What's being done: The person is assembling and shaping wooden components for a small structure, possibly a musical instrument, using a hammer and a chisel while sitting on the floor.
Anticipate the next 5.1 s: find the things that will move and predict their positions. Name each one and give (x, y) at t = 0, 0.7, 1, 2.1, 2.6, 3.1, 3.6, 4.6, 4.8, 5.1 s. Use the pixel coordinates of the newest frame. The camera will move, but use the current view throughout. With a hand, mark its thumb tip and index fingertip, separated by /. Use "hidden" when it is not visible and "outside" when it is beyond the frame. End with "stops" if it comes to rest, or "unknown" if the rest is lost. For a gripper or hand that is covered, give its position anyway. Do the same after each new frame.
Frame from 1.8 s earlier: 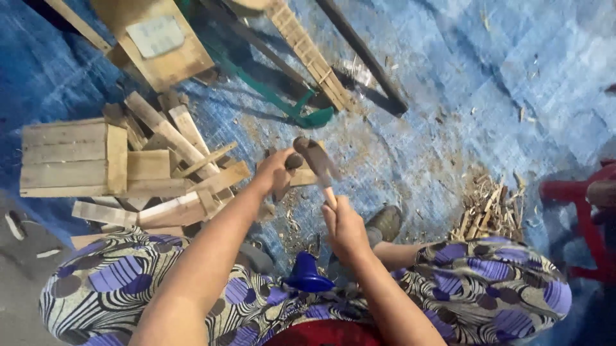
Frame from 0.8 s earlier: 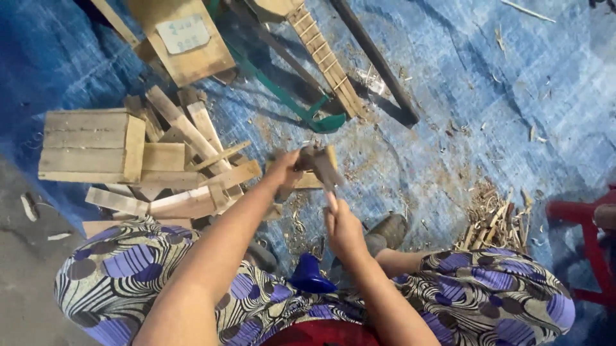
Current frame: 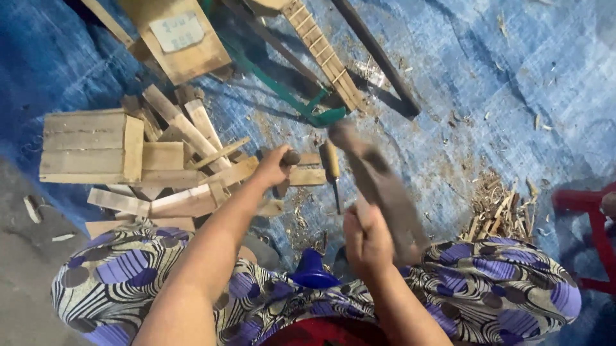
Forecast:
claw hammer: (366, 207) (360, 190) (357, 189) (367, 186) (373, 187) (344, 188) (381, 194) (370, 194) (367, 194) (360, 206)
chisel with dark wooden handle: (291, 159) (292, 153) (287, 154) (293, 157) (295, 158) (310, 161) (306, 158) (290, 155) (292, 154) (302, 157)
left hand: (293, 167)/(294, 154) (307, 163)/(302, 151) (300, 161)/(295, 151) (303, 167)/(302, 152) (303, 168)/(302, 154) (315, 170)/(311, 159) (312, 173)/(302, 165) (301, 164)/(292, 153) (305, 162)/(291, 156) (310, 161)/(297, 156)
right hand: (344, 211)/(343, 214) (346, 206)/(343, 209) (344, 205)/(340, 210) (344, 200)/(341, 207) (346, 201)/(345, 208) (334, 207)/(340, 211) (358, 213)/(352, 213) (345, 207)/(346, 209) (344, 208)/(345, 210) (346, 218)/(344, 224)

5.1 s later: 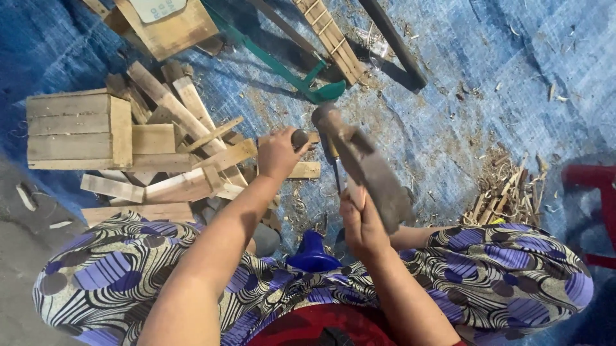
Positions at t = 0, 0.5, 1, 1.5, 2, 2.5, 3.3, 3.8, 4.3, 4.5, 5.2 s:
claw hammer: (358, 190) (354, 187) (357, 190) (382, 157) (372, 172) stops
chisel with dark wooden handle: (299, 139) (304, 139) (303, 141) (117, 121) (65, 174) (77, 177) (99, 182) (103, 179) (194, 163) (210, 166) (230, 154)
dark shaped wood piece: (272, 220) (272, 220) (272, 220) (267, 220) (264, 221) (280, 198) (290, 139) (276, 152) (284, 154) (284, 156) (291, 160)
short pale wood block: (300, 170) (300, 170) (300, 170) (300, 170) (300, 170) (300, 170) (277, 156) (289, 168) stops
left hand: (308, 144)/(294, 139) (311, 145)/(299, 138) (308, 144)/(298, 133) (115, 128)/(102, 101) (63, 182)/(42, 147) (86, 187)/(56, 150) (119, 190)/(77, 158) (126, 187)/(85, 152) (220, 177)/(203, 143) (228, 179)/(218, 151) (248, 167)/(235, 145)
right hand: (345, 202)/(344, 208) (334, 196)/(338, 196) (339, 203)/(340, 194) (375, 167)/(379, 167) (268, 228)/(286, 227) (298, 209)/(306, 204) (305, 157)/(304, 150) (294, 168)/(295, 162) (289, 180)/(298, 165) (297, 171)/(299, 167) (293, 188)/(304, 172)

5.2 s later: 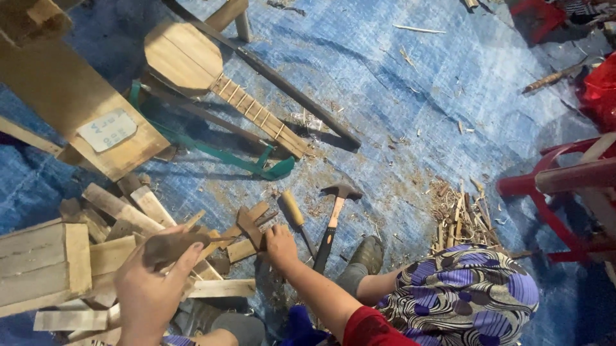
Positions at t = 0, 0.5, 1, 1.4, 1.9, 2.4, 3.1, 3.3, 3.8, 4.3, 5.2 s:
claw hammer: (333, 219) (335, 202) (335, 208) (328, 193) (281, 235) (270, 231) (307, 255) (267, 240) (265, 240) (258, 240) (288, 221)
chisel with dark wooden handle: (180, 246) (223, 216) (225, 207) (226, 207) (232, 209) (234, 208) (240, 207) (236, 208) (232, 210) (228, 213) (213, 213)
dark shaped wood piece: (250, 229) (231, 237) stops
left hand: (199, 253)/(184, 235) (238, 222)/(225, 211) (234, 213)/(226, 200) (236, 214)/(227, 199) (241, 213)/(235, 201) (243, 214)/(237, 200) (247, 209)/(242, 200) (245, 213)/(242, 202) (235, 214)/(233, 202) (240, 216)/(236, 208) (223, 216)/(218, 207)
right hand: (262, 252)/(270, 234) (320, 216)/(337, 199) (324, 218)/(338, 211) (321, 200)/(321, 196) (285, 254)/(278, 251) (273, 251)/(275, 254) (308, 273)/(297, 268) (272, 258)/(277, 259) (268, 258)/(273, 259) (264, 257)/(267, 251) (294, 235)/(283, 248)

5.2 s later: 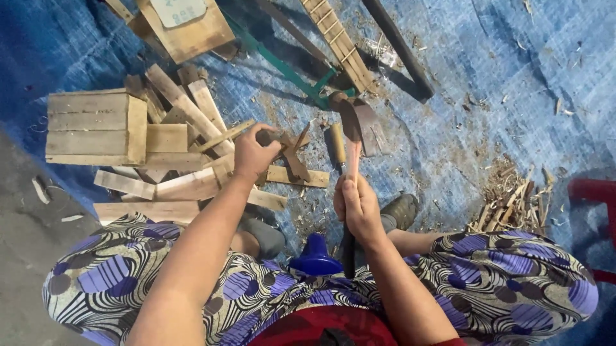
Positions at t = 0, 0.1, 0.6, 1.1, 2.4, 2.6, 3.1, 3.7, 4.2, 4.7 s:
claw hammer: (353, 163) (353, 160) (321, 165) (309, 176) (309, 182) (309, 181) (311, 179) (311, 183) (335, 184) (361, 186)
chisel with dark wooden handle: (268, 137) (266, 139) (257, 150) (242, 147) (270, 140) (267, 139) (272, 147) (280, 141) (289, 140) (287, 134)
left hand: (277, 144)/(274, 133) (274, 147)/(274, 135) (266, 153)/(265, 139) (251, 150)/(245, 139) (276, 148)/(273, 133) (278, 144)/(269, 134) (285, 147)/(273, 140) (292, 142)/(284, 135) (299, 146)/(289, 137) (299, 140)/(288, 135)
right hand: (353, 180)/(337, 189) (352, 178)/(336, 189) (318, 171)/(315, 189) (308, 183)/(308, 199) (306, 186)/(307, 200) (305, 186)/(307, 200) (308, 183)/(307, 196) (319, 203)/(314, 194) (328, 205)/(328, 170) (357, 206)/(339, 223)

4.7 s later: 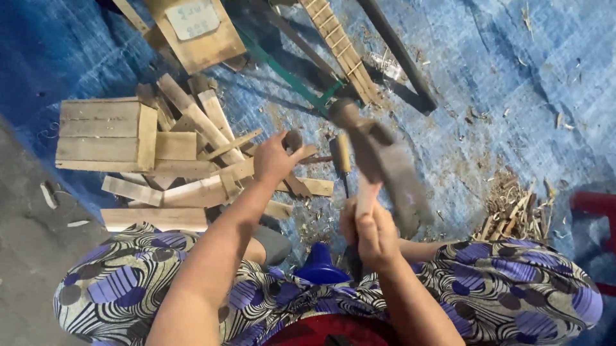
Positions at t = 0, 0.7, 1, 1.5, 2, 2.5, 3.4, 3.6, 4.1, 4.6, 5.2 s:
claw hammer: (368, 195) (375, 166) (377, 177) (380, 186) (380, 186) (380, 186) (380, 186) (380, 186) (380, 186) (380, 186) (378, 174)
chisel with dark wooden handle: (293, 141) (294, 147) (282, 140) (141, 210) (120, 211) (130, 197) (134, 197) (138, 196) (145, 195) (185, 182) (279, 141)
dark shaped wood piece: (295, 183) (295, 183) (295, 183) (295, 183) (295, 183) (295, 183) (270, 166) (269, 168) (282, 162) (285, 159) (290, 168)
short pale wood block: (305, 185) (305, 185) (305, 185) (305, 185) (305, 185) (305, 185) (289, 169) (286, 169) (295, 163) stops
thin dark stick: (317, 160) (317, 160) (317, 160) (317, 160) (305, 162) (349, 185) (428, 226) stops
left hand: (304, 147)/(293, 142) (307, 156)/(298, 143) (286, 165)/(279, 139) (163, 221)/(137, 193) (147, 225)/(117, 192) (153, 212)/(122, 179) (158, 211)/(129, 179) (163, 208)/(135, 176) (169, 208)/(141, 175) (209, 195)/(194, 166) (290, 148)/(282, 133)
right hand: (363, 214)/(343, 231) (372, 179)/(363, 185) (367, 180)/(369, 184) (343, 172)/(349, 158) (322, 171)/(323, 167) (375, 204)/(378, 204) (307, 173)/(303, 157) (301, 176)/(301, 162) (314, 173)/(316, 163) (297, 187)/(314, 169) (355, 176)/(368, 169)

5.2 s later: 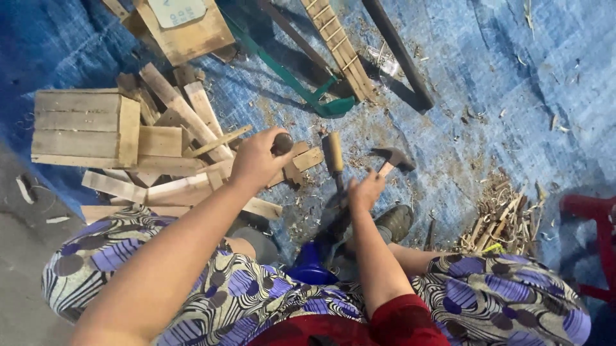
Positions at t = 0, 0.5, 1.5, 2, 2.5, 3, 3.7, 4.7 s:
claw hammer: (379, 176) (377, 182) (350, 159) (321, 182) (327, 182) (325, 185) (335, 187) (324, 186)
left hand: (294, 153)/(286, 136) (291, 144)/(286, 126) (298, 148)/(287, 132) (303, 143)/(296, 138) (305, 149)/(293, 135) (303, 154)/(295, 139) (299, 157)/(291, 143) (295, 157)/(286, 146)
right hand: (355, 177)/(369, 169) (364, 184)/(388, 177) (346, 168)/(342, 180) (319, 198)/(325, 193) (323, 195)/(330, 194) (321, 202)/(327, 199) (322, 204)/(332, 194) (316, 201)/(325, 204)

